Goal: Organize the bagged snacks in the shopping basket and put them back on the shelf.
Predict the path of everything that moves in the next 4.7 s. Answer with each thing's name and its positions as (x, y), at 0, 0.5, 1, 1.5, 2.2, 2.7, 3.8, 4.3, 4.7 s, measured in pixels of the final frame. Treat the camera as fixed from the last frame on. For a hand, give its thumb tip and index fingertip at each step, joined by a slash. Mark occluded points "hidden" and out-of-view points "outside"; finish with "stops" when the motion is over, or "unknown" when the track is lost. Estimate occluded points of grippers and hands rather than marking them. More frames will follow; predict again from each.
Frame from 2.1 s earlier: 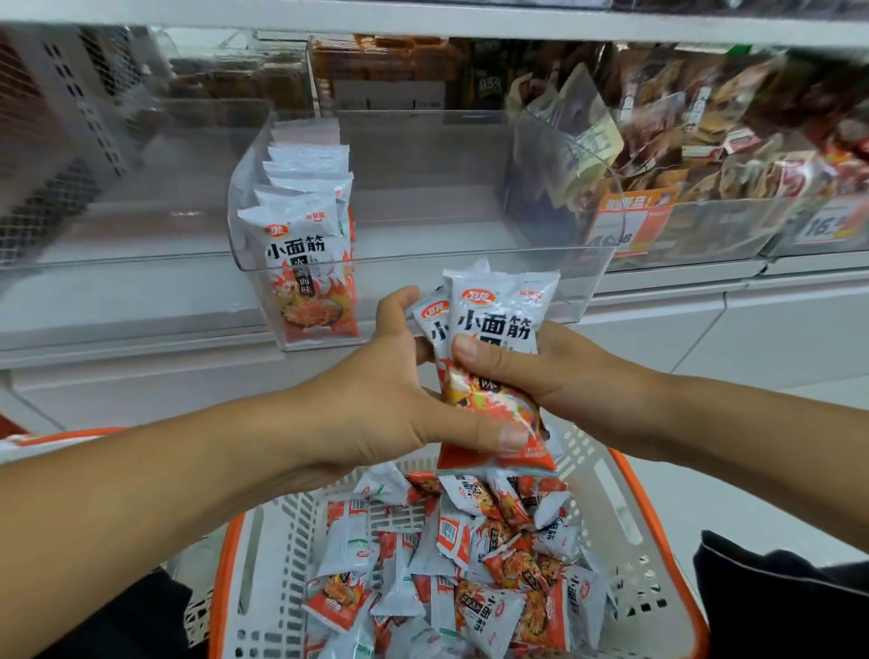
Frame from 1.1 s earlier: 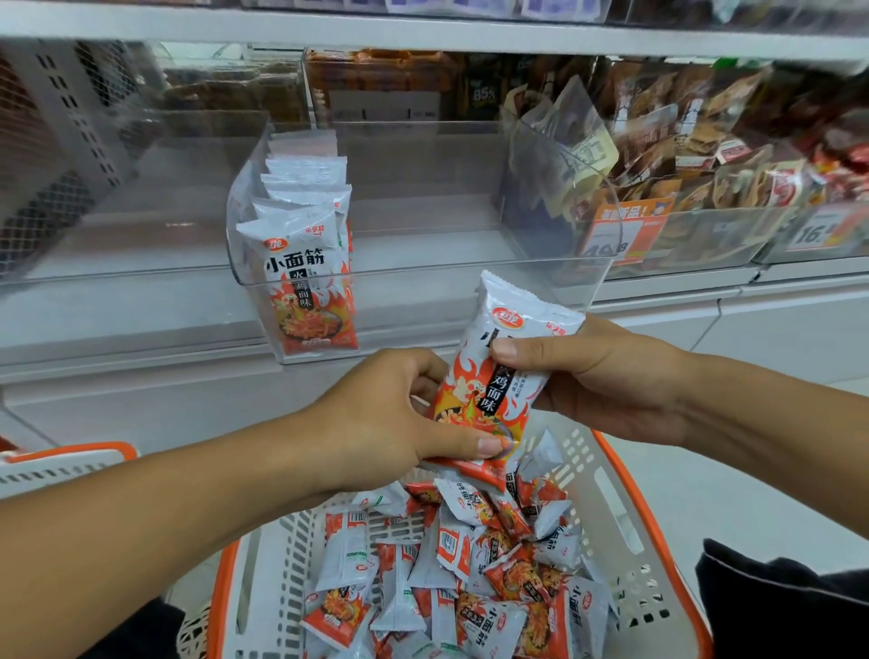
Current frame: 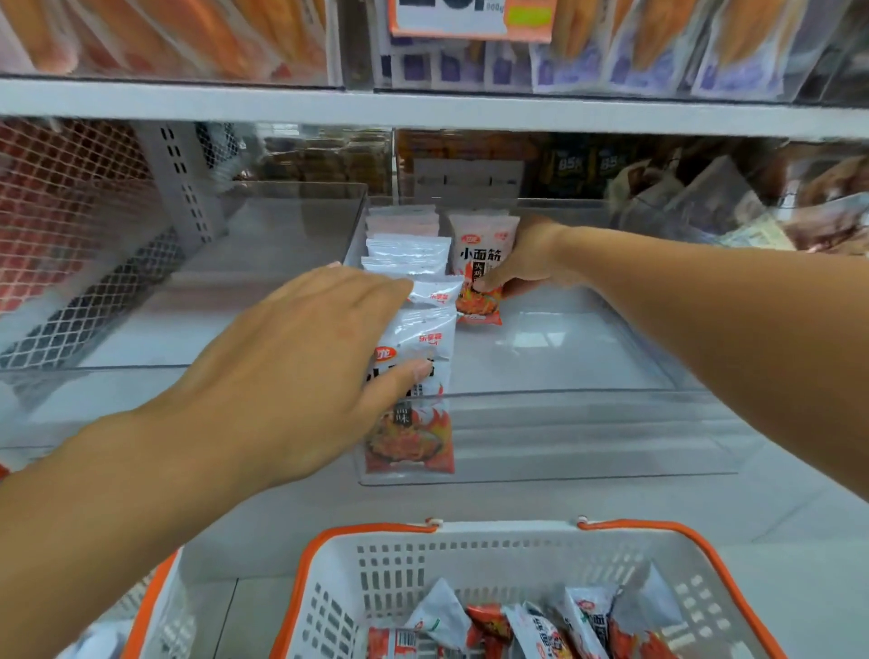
pair of white and orange snack packets: hidden hidden hidden hidden (609, 641) (627, 573) (633, 459) (595, 264) (489, 281)
left hand: (425, 361)/(397, 303) (441, 345)/(400, 316) outside outside (600, 629)/(593, 608) (673, 518)/(715, 622) outside/(661, 558) (434, 370)/(401, 273) (444, 376)/(419, 273)
right hand: (474, 290)/(475, 268) (548, 263)/(572, 252) outside/(577, 649) (538, 658)/(500, 614) (663, 638)/(659, 607) (683, 508)/(682, 515) (766, 553)/(668, 464) (599, 296)/(582, 258) (492, 311)/(500, 283)

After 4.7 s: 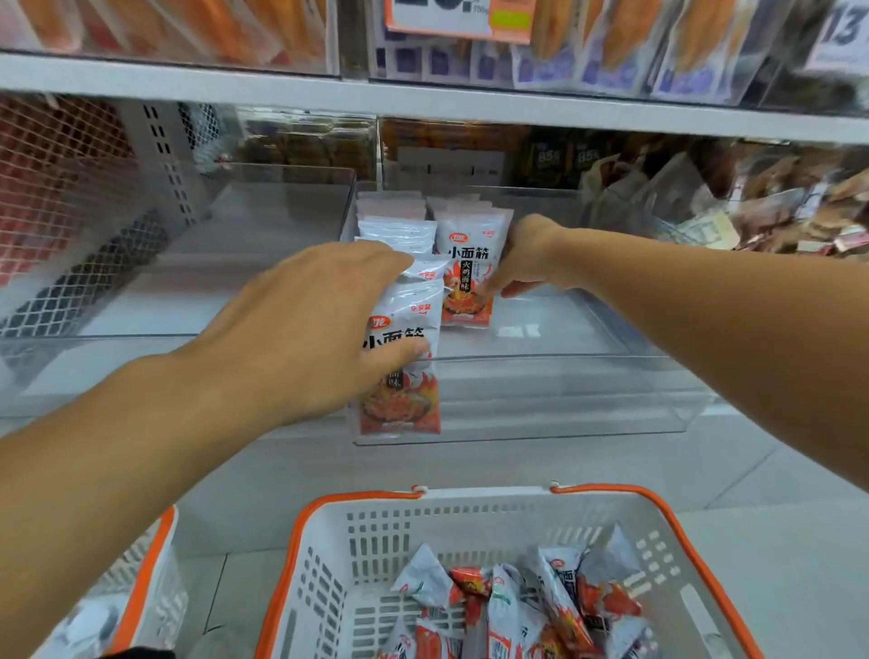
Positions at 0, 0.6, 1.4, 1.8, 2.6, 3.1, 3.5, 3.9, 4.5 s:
pair of white and orange snack packets: (471, 266) (445, 272) stops
pair of white and orange snack packets: hidden outside outside (419, 644) (654, 524) (646, 524) (730, 628) (693, 581) (711, 199)
left hand: (435, 340)/(410, 252) (528, 381)/(468, 417) outside outside/(416, 648) (567, 429)/(554, 403) (596, 532)/(596, 466) (726, 589)/(662, 570) (645, 621)/(606, 575) (457, 321)/(418, 212)
right hand: (475, 293)/(482, 267) (610, 414)/(592, 386) (547, 648)/(526, 607) outside/(537, 644) (659, 513)/(604, 464) (643, 522)/(617, 410) (641, 462)/(620, 457) (683, 555)/(644, 492) (661, 252)/(667, 176)

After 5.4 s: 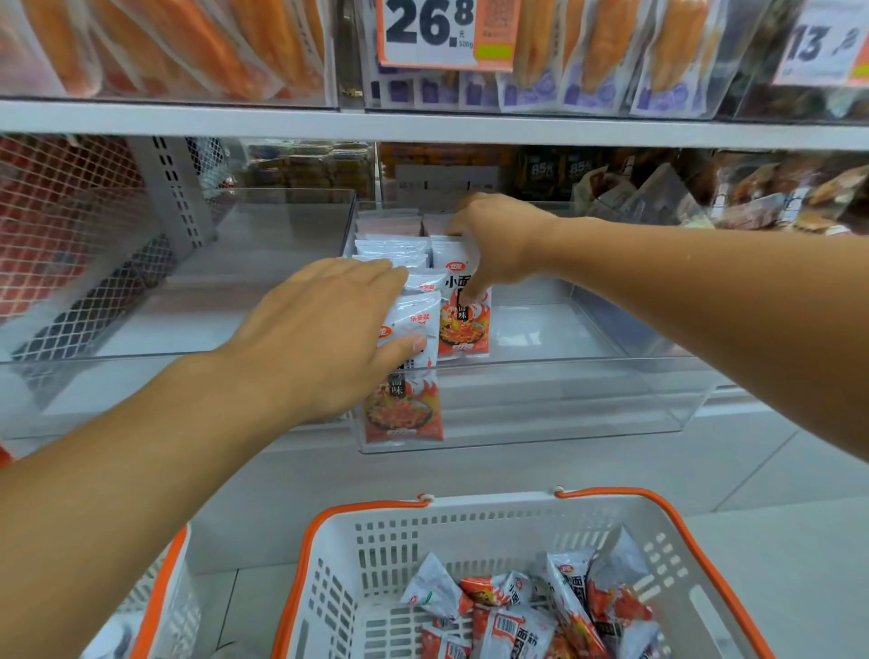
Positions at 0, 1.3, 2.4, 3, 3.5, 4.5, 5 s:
pair of white and orange snack packets: (464, 299) hidden (494, 315) (494, 315) (494, 315) hidden hidden
pair of white and orange snack packets: hidden outside (583, 507) (585, 452) (609, 494) (466, 321) (479, 333)
left hand: (429, 334)/(407, 264) outside outside/(679, 595) (606, 563)/(574, 475) (651, 571)/(621, 490) (398, 352)/(402, 282) (500, 400)/(462, 420)
right hand: (455, 305)/(454, 238) (564, 653)/(575, 617) (619, 555)/(598, 443) (590, 497)/(550, 457) (638, 480)/(579, 433) (450, 324)/(459, 258) (559, 363)/(578, 352)

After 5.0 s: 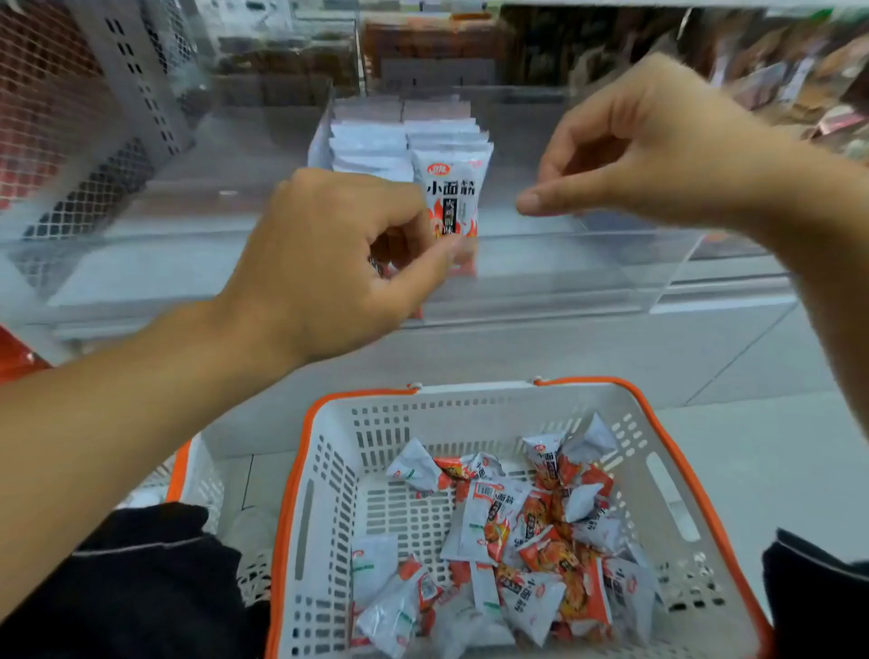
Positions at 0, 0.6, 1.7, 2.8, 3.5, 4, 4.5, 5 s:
pair of white and orange snack packets: (394, 605) (418, 577) (480, 355) (582, 326) (573, 362) (577, 257) (458, 173) (459, 228)
left hand: (457, 235)/(425, 261) (430, 618)/(395, 575) (487, 379)/(470, 329) (494, 299)/(546, 362) (597, 389)/(543, 405) (581, 360)/(545, 278) (370, 202)/(370, 145) (380, 203)/(379, 134)
right hand: (517, 202)/(541, 201) (589, 519)/(563, 507) (638, 268)/(607, 267) (574, 351)/(567, 310) (585, 332)/(570, 310) (611, 293)/(582, 249) (463, 182)/(476, 144) (453, 205)/(448, 126)

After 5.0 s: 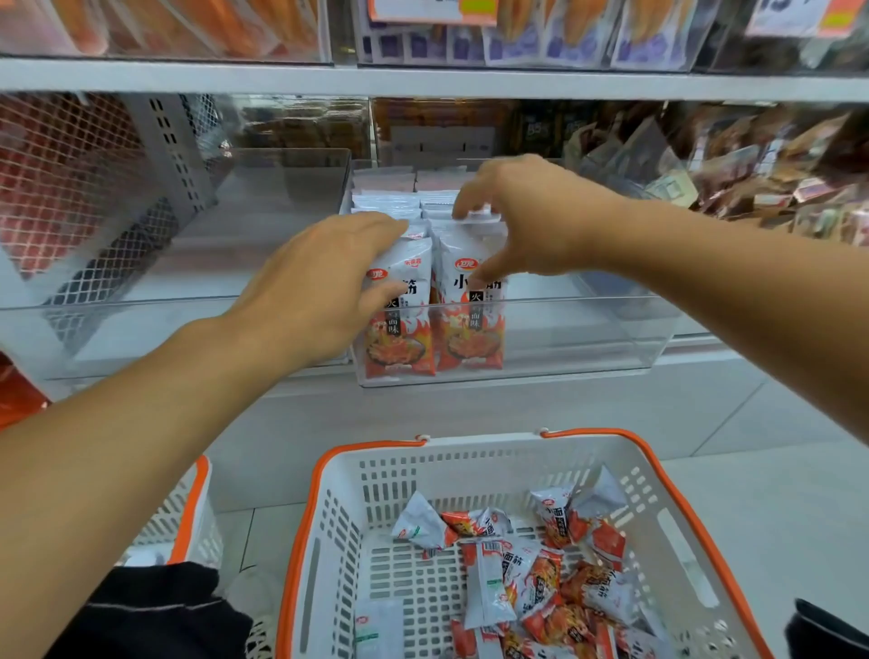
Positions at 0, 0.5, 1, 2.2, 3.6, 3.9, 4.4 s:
pair of white and orange snack packets: hidden hidden outside (588, 451) (608, 410) (609, 376) (578, 219)
left hand: (401, 281)/(401, 222) (461, 615)/(428, 582) outside/(458, 633) (662, 383)/(654, 434) (615, 515)/(582, 466) (640, 467)/(566, 398) (502, 253)/(478, 194)
right hand: (466, 283)/(461, 212) (567, 597)/(551, 535) (570, 585)/(583, 597) (617, 410)/(602, 408) (651, 432)/(602, 365) (643, 396)/(635, 374) (582, 223)/(607, 199)

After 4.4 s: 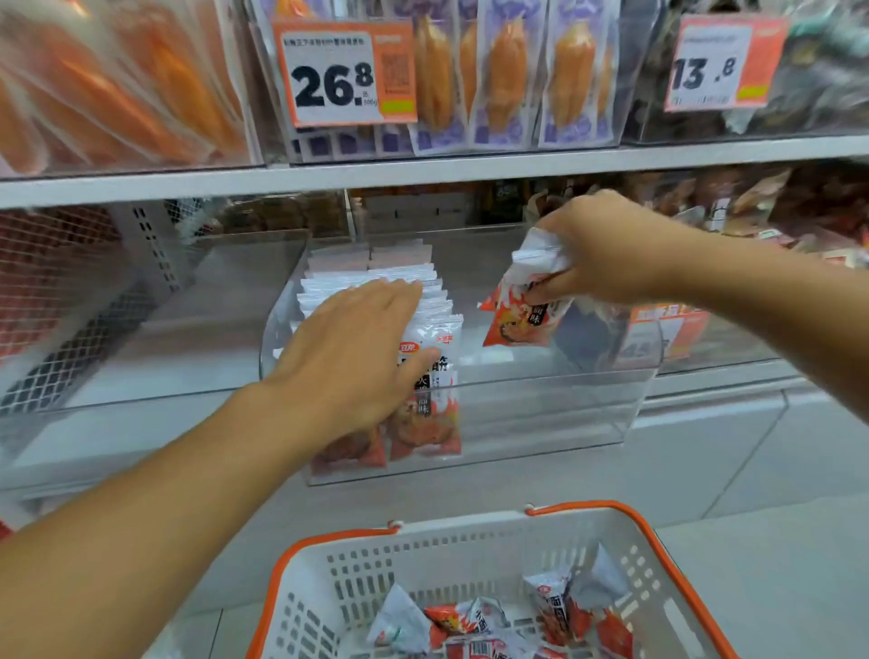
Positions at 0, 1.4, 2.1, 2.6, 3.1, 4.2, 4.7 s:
pair of white and orange snack packets: (530, 292) (460, 287) (460, 287) (460, 287) (460, 287) (460, 287) hidden
pair of white and orange snack packets: hidden hidden outside (560, 602) (520, 614) (636, 315) (467, 304)
left hand: (442, 339)/(419, 276) outside outside (524, 563)/(508, 576) (522, 467)/(497, 483) (525, 375)/(484, 300) (424, 357)/(416, 287)
right hand: (529, 300)/(551, 274) outside outside (568, 492)/(574, 480) (525, 500)/(529, 491) (630, 330)/(641, 293) (459, 312)/(459, 271)

